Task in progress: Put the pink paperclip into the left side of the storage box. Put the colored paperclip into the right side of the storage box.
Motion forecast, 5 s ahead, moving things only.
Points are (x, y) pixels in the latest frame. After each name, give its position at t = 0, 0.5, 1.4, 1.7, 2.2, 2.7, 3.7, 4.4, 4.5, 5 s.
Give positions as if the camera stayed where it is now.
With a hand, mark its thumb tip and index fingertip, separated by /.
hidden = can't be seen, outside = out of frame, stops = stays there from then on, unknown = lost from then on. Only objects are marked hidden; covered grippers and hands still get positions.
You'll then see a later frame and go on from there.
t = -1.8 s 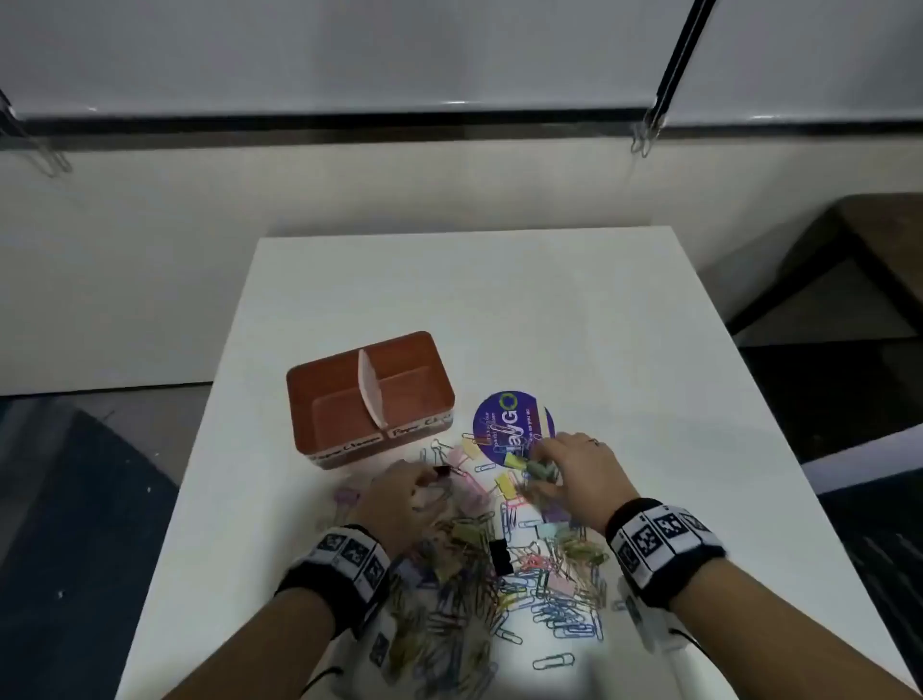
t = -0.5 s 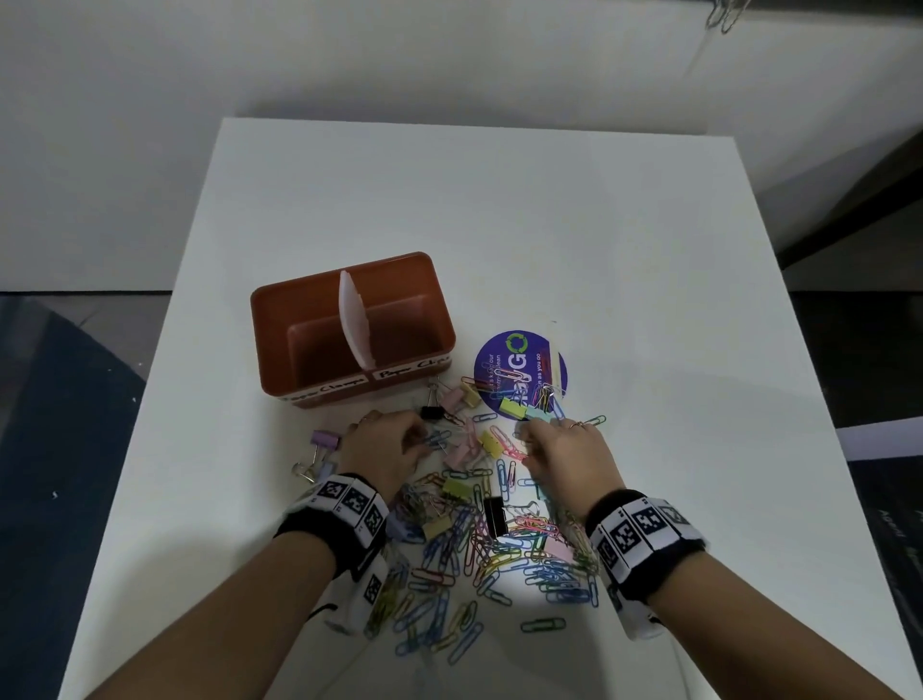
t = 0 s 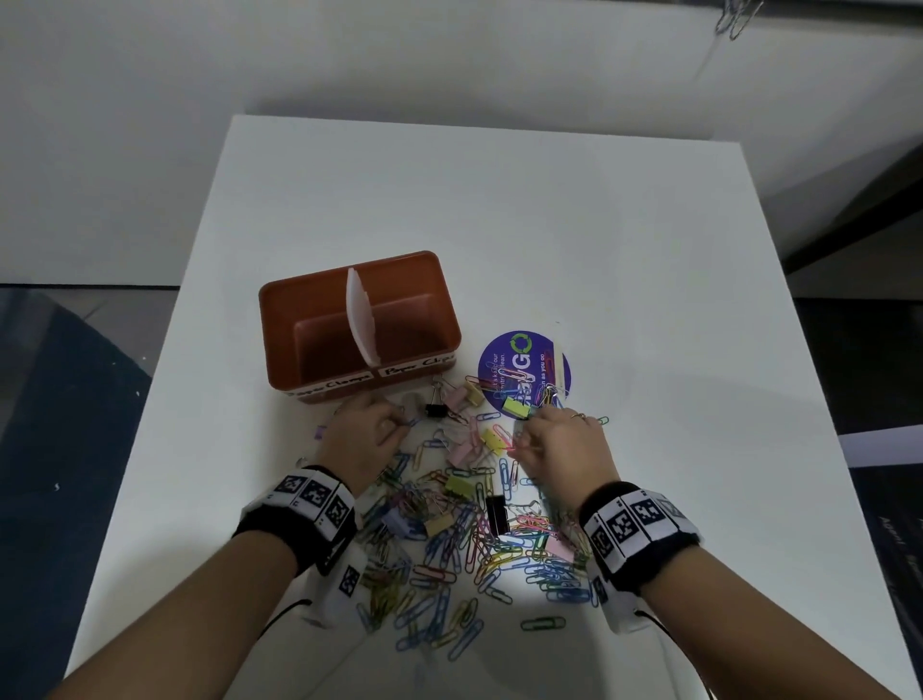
pink paperclip: (503, 439) (507, 428) (502, 436) (505, 470) (493, 469) (487, 464) (424, 314) (414, 304) stops
left hand: (405, 430)/(402, 431) (403, 427)/(397, 428) (411, 470)/(408, 440) (423, 463)/(419, 442) (425, 459)/(425, 453) (419, 449)/(418, 439) (393, 314)/(397, 304) (392, 441)/(374, 417) (392, 441)/(376, 422) (395, 436)/(388, 431)
right hand: (511, 453)/(522, 453) (511, 428)/(513, 423) (510, 438)/(511, 443) (509, 472)/(503, 447) (506, 479)/(502, 462) (495, 471)/(488, 461) (438, 298)/(429, 286) (472, 459)/(488, 430) (475, 454)/(486, 432) (484, 440)/(490, 438)

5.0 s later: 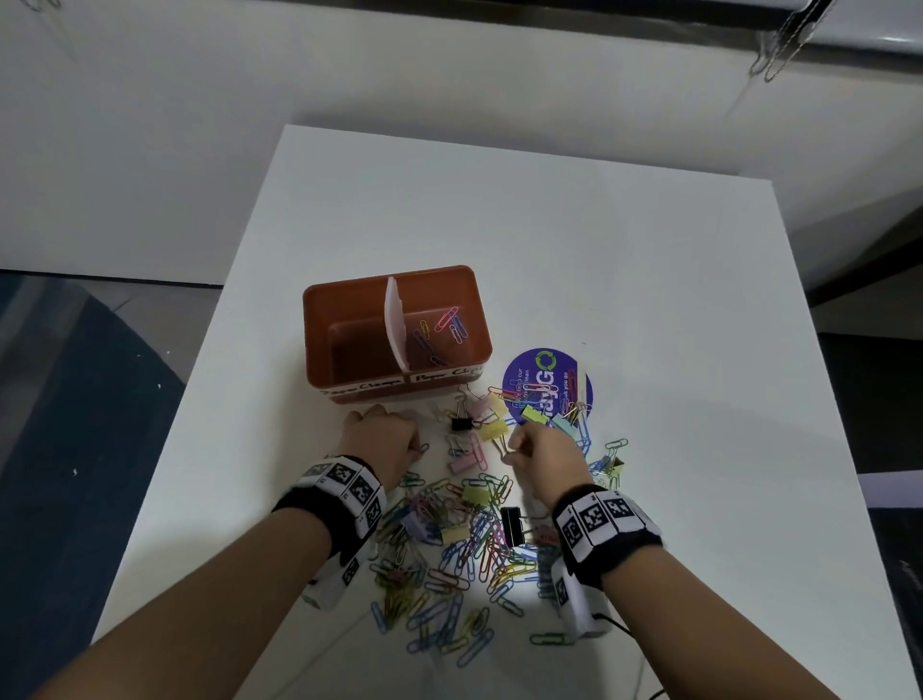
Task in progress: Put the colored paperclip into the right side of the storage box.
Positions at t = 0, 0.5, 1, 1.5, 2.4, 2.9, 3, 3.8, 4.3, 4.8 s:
left hand: (421, 445)/(414, 440) (422, 448)/(417, 435) (426, 458)/(419, 446) (424, 455)/(416, 444) (441, 488)/(436, 477) (441, 472)/(439, 466) (439, 472)/(438, 464) (445, 323)/(433, 314) (394, 464)/(387, 443) (411, 455)/(401, 445)
right hand: (507, 455)/(514, 454) (528, 456)/(530, 463) (506, 496)/(492, 477) (503, 486)/(489, 470) (501, 492)/(494, 489) (500, 499)/(490, 496) (502, 500)/(499, 500) (460, 311)/(452, 293) (494, 465)/(491, 476) (478, 468)/(477, 472)

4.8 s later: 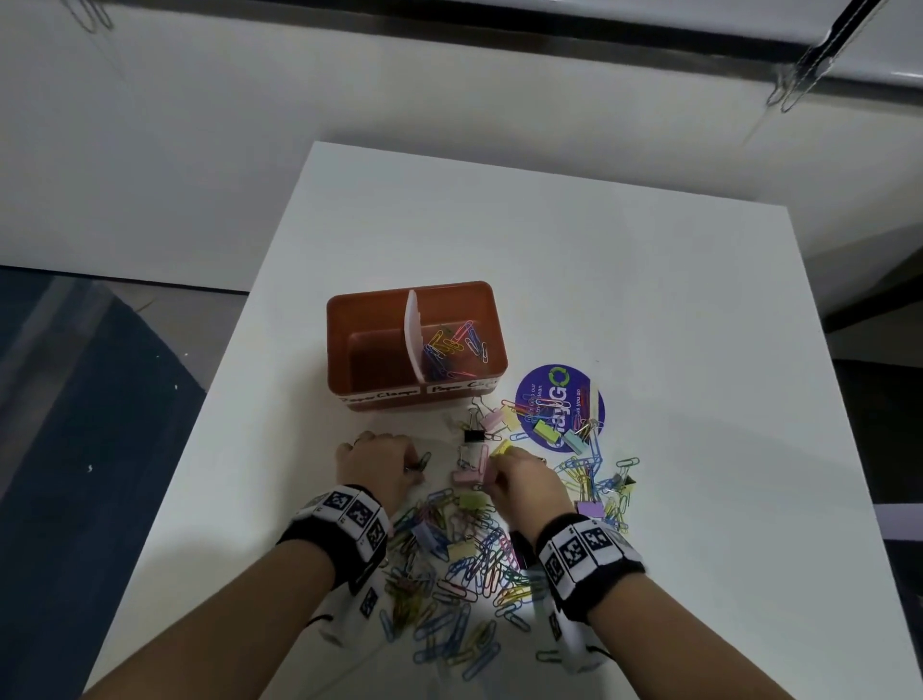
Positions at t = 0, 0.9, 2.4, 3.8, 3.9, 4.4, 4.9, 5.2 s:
bunch of colored paperclips: (421, 462) (429, 458) hidden (445, 482) (445, 480) (441, 472) (443, 468) (436, 408)
left hand: (424, 466)/(415, 456) (429, 462)/(433, 449) (430, 473)/(436, 462) (442, 483)/(461, 441) (443, 479)/(461, 442) (436, 476)/(439, 461) (438, 475)/(438, 461) (454, 405)/(448, 395)
right hand: (489, 482)/(489, 486) (499, 481)/(504, 492) (483, 480)/(469, 462) (498, 479)/(469, 453) (492, 476)/(462, 449) (483, 474)/(471, 454) (493, 475)/(484, 470) (495, 399)/(494, 408)

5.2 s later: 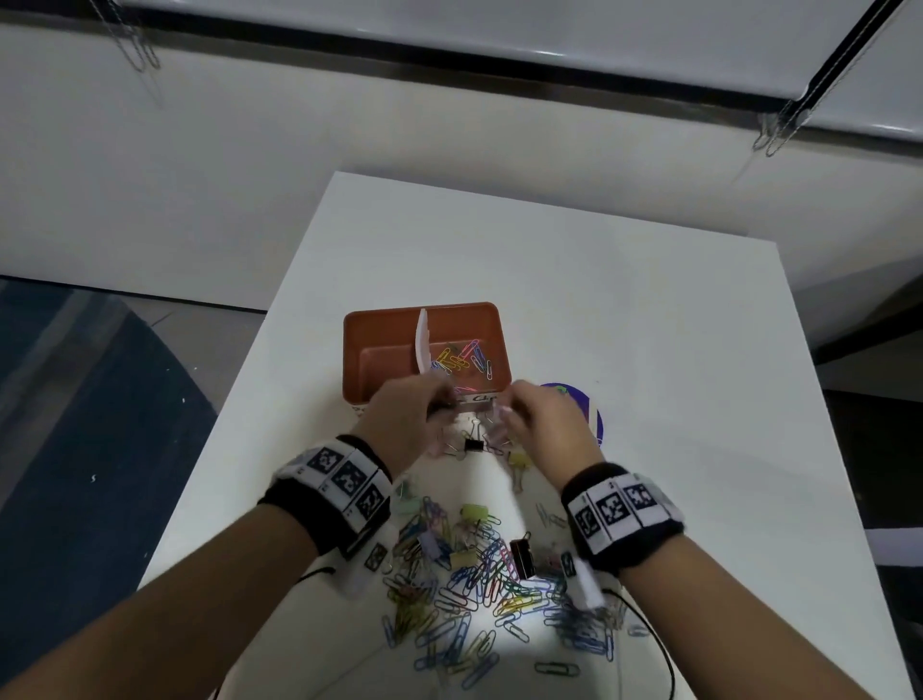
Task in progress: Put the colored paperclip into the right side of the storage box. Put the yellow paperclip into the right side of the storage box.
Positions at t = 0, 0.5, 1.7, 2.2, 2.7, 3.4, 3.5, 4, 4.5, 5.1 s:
bunch of red and pink paperclips: hidden hidden hidden hidden (537, 408) (527, 426) (529, 424) (546, 422) (530, 432) (574, 418)
left hand: (461, 414)/(456, 404) (457, 393)/(460, 383) (441, 447)/(445, 449) (450, 451)/(452, 436) (451, 461)/(453, 456) (457, 436)/(470, 423) (462, 437)/(472, 425) (468, 440)/(470, 433) (484, 452)/(484, 449) (512, 436)/(510, 436)
right hand: (499, 409)/(498, 418) (508, 387)/(499, 388) (502, 452)/(498, 456) (518, 457)/(515, 471) (543, 413)/(541, 404) (539, 423)/(534, 426) (541, 427)/(533, 427) (544, 429)/(543, 418) (532, 432)/(532, 435) (569, 419)/(572, 423)

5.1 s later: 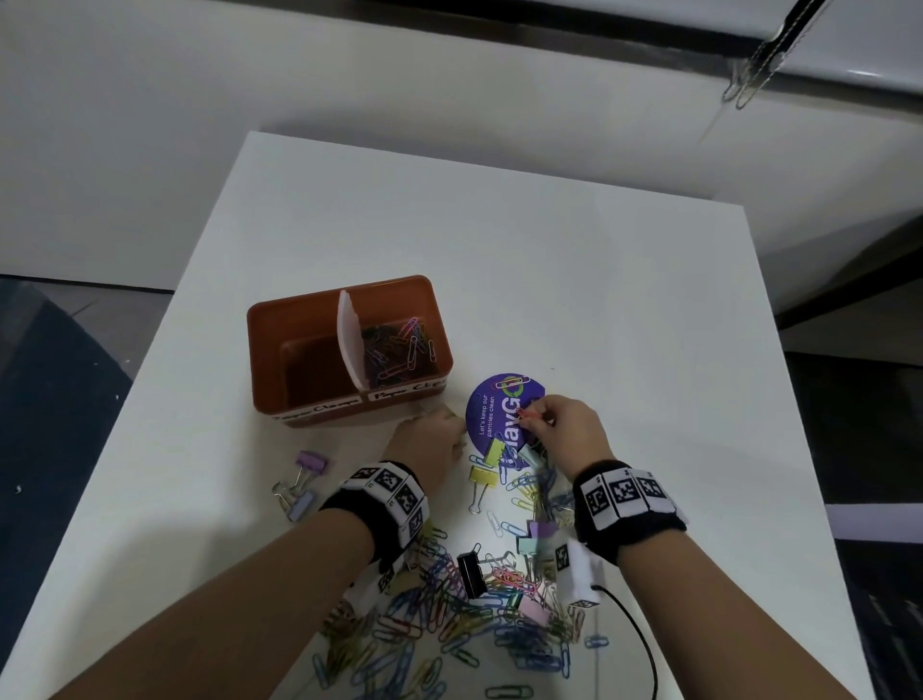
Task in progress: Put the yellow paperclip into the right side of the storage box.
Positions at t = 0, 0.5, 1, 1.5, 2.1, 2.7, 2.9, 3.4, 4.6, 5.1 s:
bunch of red and pink paperclips: (526, 414) (517, 436) (513, 436) (513, 427) (511, 435) (511, 419) (516, 430) (514, 432) (512, 427) (406, 330)
left hand: (458, 438)/(457, 437) (450, 437)/(455, 435) (458, 450)/(464, 442) (468, 455)/(465, 452) (450, 449)/(452, 443) (475, 418)/(475, 405) (469, 412)/(469, 400) (474, 414)/(472, 411) (417, 382)/(411, 392) (390, 328)/(389, 299)
right hand: (521, 416)/(524, 420) (514, 456)/(514, 448) (518, 445)/(518, 450) (512, 439)/(509, 438) (503, 438)/(517, 445) (504, 431)/(508, 435) (514, 441)/(510, 437) (516, 446)/(509, 444) (510, 431)/(515, 443) (419, 332)/(410, 305)

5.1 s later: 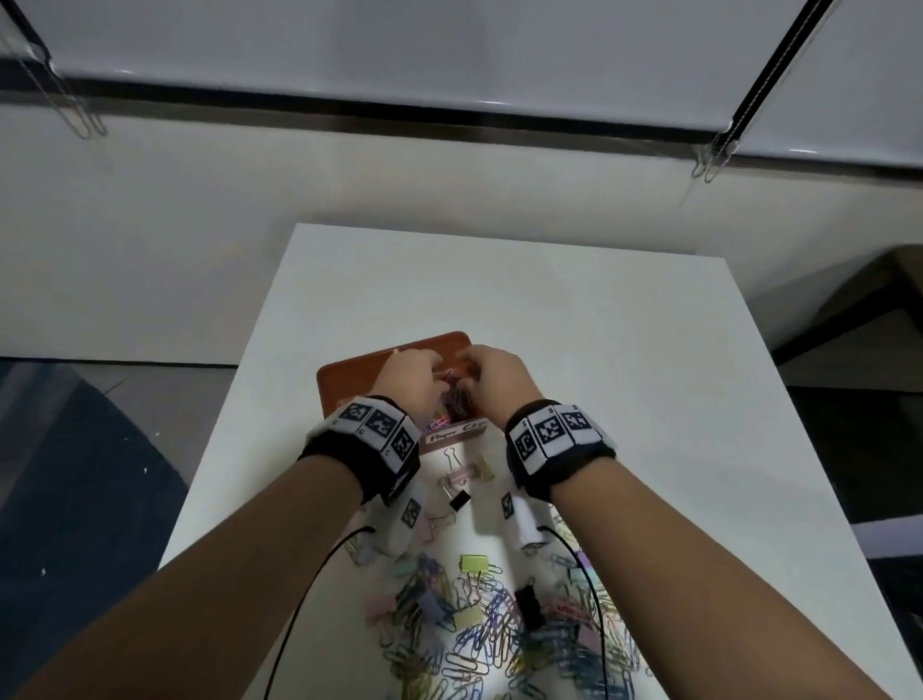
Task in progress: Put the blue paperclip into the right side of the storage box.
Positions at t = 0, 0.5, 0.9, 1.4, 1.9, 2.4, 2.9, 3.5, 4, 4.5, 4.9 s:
yellow paperclip: (544, 423) (544, 423) (544, 431) (544, 441) (542, 444) (539, 446) (536, 449) hidden hidden hidden (531, 425)
bunch of blue and yellow paperclips: hidden hidden (592, 455) (589, 463) (601, 476) (599, 464) (588, 474) (585, 467) (573, 465) (614, 445) (586, 429)
left hand: (444, 377)/(439, 353) (526, 442)/(522, 415) (549, 434)/(547, 417) (547, 443)/(541, 438) (576, 466)/(569, 454) (557, 448)/(539, 439) (538, 454)/(532, 448) (552, 460)/(543, 447) (540, 451)/(529, 457) (540, 449)/(529, 445) (540, 429)/(530, 427)
right hand: (469, 379)/(457, 357) (601, 448)/(600, 435) (593, 459)/(581, 451) (599, 457)/(595, 461) (600, 486)/(595, 473) (602, 461)/(605, 467) (589, 477)/(598, 473) (587, 473)/(593, 466) (577, 460)/(576, 467) (613, 444)/(616, 451) (590, 434)/(597, 434)

